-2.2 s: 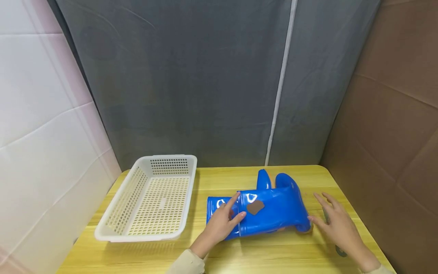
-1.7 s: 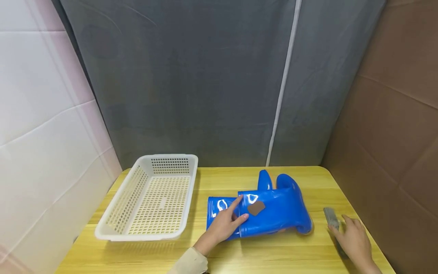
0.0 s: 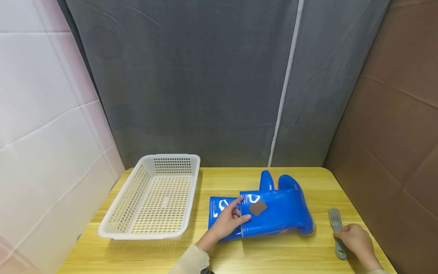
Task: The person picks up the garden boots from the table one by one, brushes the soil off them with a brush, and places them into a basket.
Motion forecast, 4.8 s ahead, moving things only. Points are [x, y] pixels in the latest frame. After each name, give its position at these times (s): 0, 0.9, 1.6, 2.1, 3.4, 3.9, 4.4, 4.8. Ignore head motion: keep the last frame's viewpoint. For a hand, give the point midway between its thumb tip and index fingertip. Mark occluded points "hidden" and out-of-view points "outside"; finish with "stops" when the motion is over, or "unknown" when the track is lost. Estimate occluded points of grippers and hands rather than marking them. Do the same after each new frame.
blue rubber boot: [280, 210] [280, 209] [282, 208] [286, 206] [288, 206] [297, 213] [297, 220] [295, 221]
gray-green scrub brush: [337, 231] [336, 221] [338, 213] [340, 213] [337, 214] [337, 210] [330, 208] [315, 204]
brown soil patch: [258, 208] [258, 206] [260, 202] [269, 199] [274, 197] [288, 201] [283, 212] [279, 214]
left hand: [238, 205] [238, 203] [241, 201] [250, 198] [259, 197] [271, 202] [266, 211] [262, 213]
right hand: [327, 234] [322, 215] [325, 206] [327, 205] [324, 207] [324, 202] [316, 200] [306, 203]

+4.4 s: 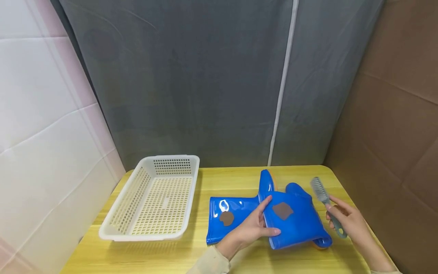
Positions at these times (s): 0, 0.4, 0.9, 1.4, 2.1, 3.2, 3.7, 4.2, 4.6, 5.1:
gray-green scrub brush: [328, 206] [313, 203] [303, 205] [299, 203] [297, 205] [297, 214] [297, 219] [299, 211] [296, 206] [294, 200]
brown soil patch: [283, 211] [279, 213] [278, 212] [279, 212] [278, 213] [276, 215] [274, 214] [276, 214] stops
right hand: [315, 199] [305, 202] [294, 203] [289, 201] [286, 203] [289, 212] [288, 217] [290, 208] [287, 203] [285, 198]

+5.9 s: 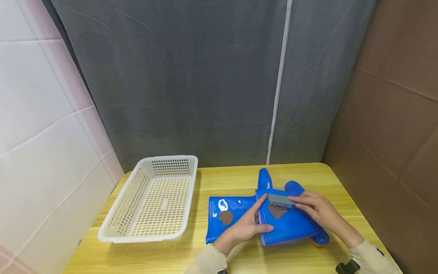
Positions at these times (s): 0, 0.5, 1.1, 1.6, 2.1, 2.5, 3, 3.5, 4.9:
gray-green scrub brush: [292, 202] [293, 207] [295, 213] [296, 218] [298, 222] [297, 209] [291, 203] [290, 208] [300, 230]
brown soil patch: [277, 212] [276, 214] [275, 216] [273, 216] [277, 215] [275, 215] [278, 215] [278, 216] [274, 228]
right hand: [282, 201] [283, 206] [286, 211] [287, 216] [289, 220] [288, 208] [281, 203] [280, 207] [290, 227]

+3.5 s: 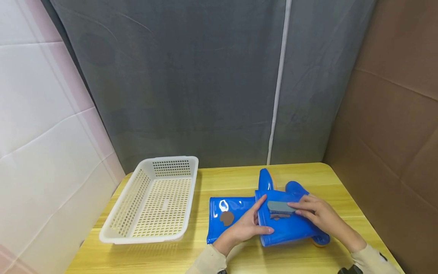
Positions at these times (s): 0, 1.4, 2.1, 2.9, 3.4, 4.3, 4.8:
gray-green scrub brush: [291, 208] [301, 230] [306, 233] [295, 220] [300, 229] [302, 251] [304, 260]
brown soil patch: [279, 216] [275, 228] [277, 229] [278, 230] [282, 240] hidden hidden
right hand: [281, 208] [291, 227] [296, 230] [284, 219] [291, 227] [292, 248] [293, 256]

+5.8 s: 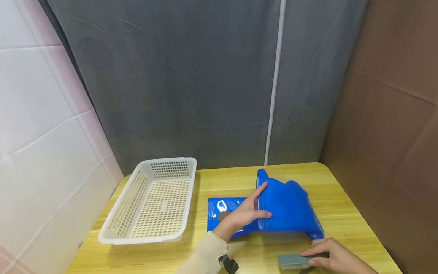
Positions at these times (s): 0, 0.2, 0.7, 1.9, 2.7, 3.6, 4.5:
blue rubber boot: [290, 208] [291, 204] [295, 201] [309, 205] [306, 200] [304, 199] [316, 210]
gray-green scrub brush: [304, 260] [305, 260] [308, 259] [312, 265] [313, 269] [315, 267] [324, 265]
left hand: [260, 196] [262, 187] [277, 174] [306, 206] [301, 214] [292, 209] [292, 199]
right hand: [293, 256] [295, 256] [299, 256] [302, 260] [302, 262] [305, 262] [315, 260]

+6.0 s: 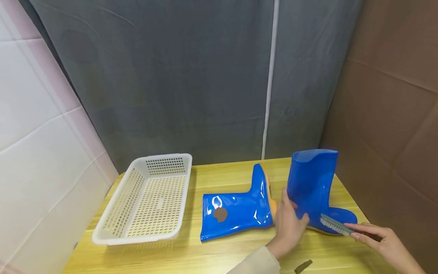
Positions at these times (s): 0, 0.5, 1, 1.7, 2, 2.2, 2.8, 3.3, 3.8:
blue rubber boot: [314, 195] [321, 198] [315, 189] [311, 191] [313, 191] [313, 191] [315, 192] [307, 192] [302, 191]
gray-green scrub brush: [346, 230] [358, 232] [358, 232] [355, 232] [354, 231] stops
left hand: [286, 198] [299, 196] [300, 193] [295, 198] [301, 204] [302, 204] [313, 210] [308, 195] [308, 179]
right hand: [339, 228] [350, 230] [351, 231] [347, 230] [346, 230] [346, 231] stops

